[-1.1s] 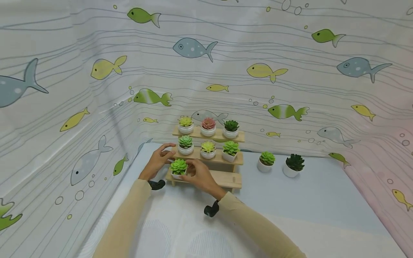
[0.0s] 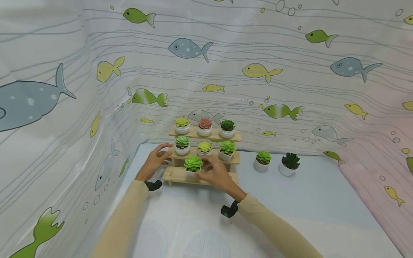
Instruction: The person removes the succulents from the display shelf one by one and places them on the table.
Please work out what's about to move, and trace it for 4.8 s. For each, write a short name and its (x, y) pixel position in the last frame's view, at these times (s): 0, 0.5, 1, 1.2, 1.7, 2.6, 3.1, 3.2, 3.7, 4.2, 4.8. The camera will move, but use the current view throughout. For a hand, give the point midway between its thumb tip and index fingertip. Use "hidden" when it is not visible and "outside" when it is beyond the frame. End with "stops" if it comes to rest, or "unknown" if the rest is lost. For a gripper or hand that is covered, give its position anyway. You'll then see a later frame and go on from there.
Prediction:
green succulent in white pot: (193, 167) (202, 166) (210, 167) (214, 167) (229, 167) (258, 167) (279, 166) (282, 166) (295, 167) (308, 165) (314, 167)
right hand: (193, 167) (202, 167) (211, 167) (215, 167) (229, 168) (258, 168) (280, 166) (283, 167) (297, 168) (309, 166) (317, 169)

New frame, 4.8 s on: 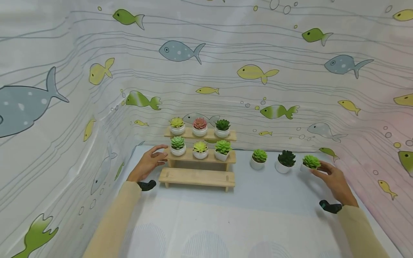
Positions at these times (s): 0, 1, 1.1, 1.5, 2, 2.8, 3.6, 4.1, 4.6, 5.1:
right hand: (313, 166) (312, 168) (312, 168) (313, 168) (315, 166) (311, 146) (280, 140) (265, 142) (249, 146) (237, 150)

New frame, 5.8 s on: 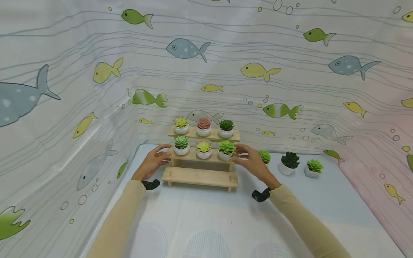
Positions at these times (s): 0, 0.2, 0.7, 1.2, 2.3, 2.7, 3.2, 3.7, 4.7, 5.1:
green succulent in square white pot: (226, 150) (226, 150) (226, 150) (226, 150) (229, 152) (233, 153) (237, 154) (243, 155) (256, 163) (259, 167)
right hand: (229, 152) (228, 152) (227, 151) (226, 151) (230, 152) (234, 153) (238, 155) (244, 156) (257, 163) (260, 168)

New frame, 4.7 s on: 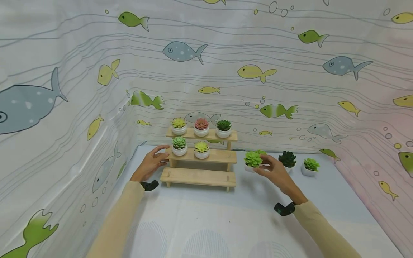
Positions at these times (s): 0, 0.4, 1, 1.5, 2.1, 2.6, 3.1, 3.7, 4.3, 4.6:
green succulent in square white pot: (252, 162) (256, 166) (261, 171) (261, 174) (262, 177) stops
right hand: (254, 162) (257, 167) (262, 172) (263, 175) (263, 177) (263, 179) (263, 179) (267, 174) (265, 165) (260, 162)

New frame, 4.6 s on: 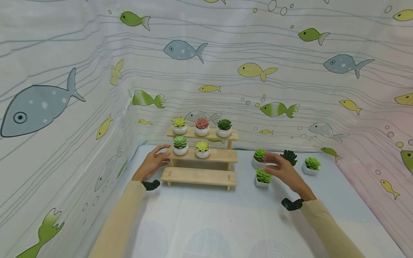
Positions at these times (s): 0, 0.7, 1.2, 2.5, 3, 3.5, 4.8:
right hand: (261, 162) (247, 155) (232, 151) (203, 149) (201, 149) (199, 148) (204, 148)

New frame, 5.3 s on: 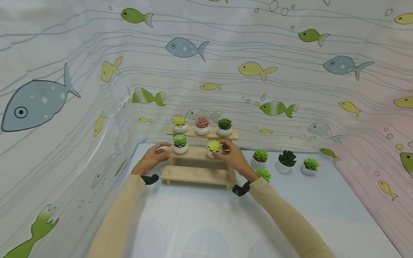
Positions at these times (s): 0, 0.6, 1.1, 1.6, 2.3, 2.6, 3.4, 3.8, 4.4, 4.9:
yellow succulent in round white pot: (214, 149) (225, 146) (235, 149) (249, 151) (262, 156) (270, 160) (283, 168) (287, 173) (291, 178) (291, 180)
right hand: (211, 148) (222, 146) (233, 148) (246, 151) (261, 155) (269, 158) (282, 167) (286, 171) (289, 178) (289, 180)

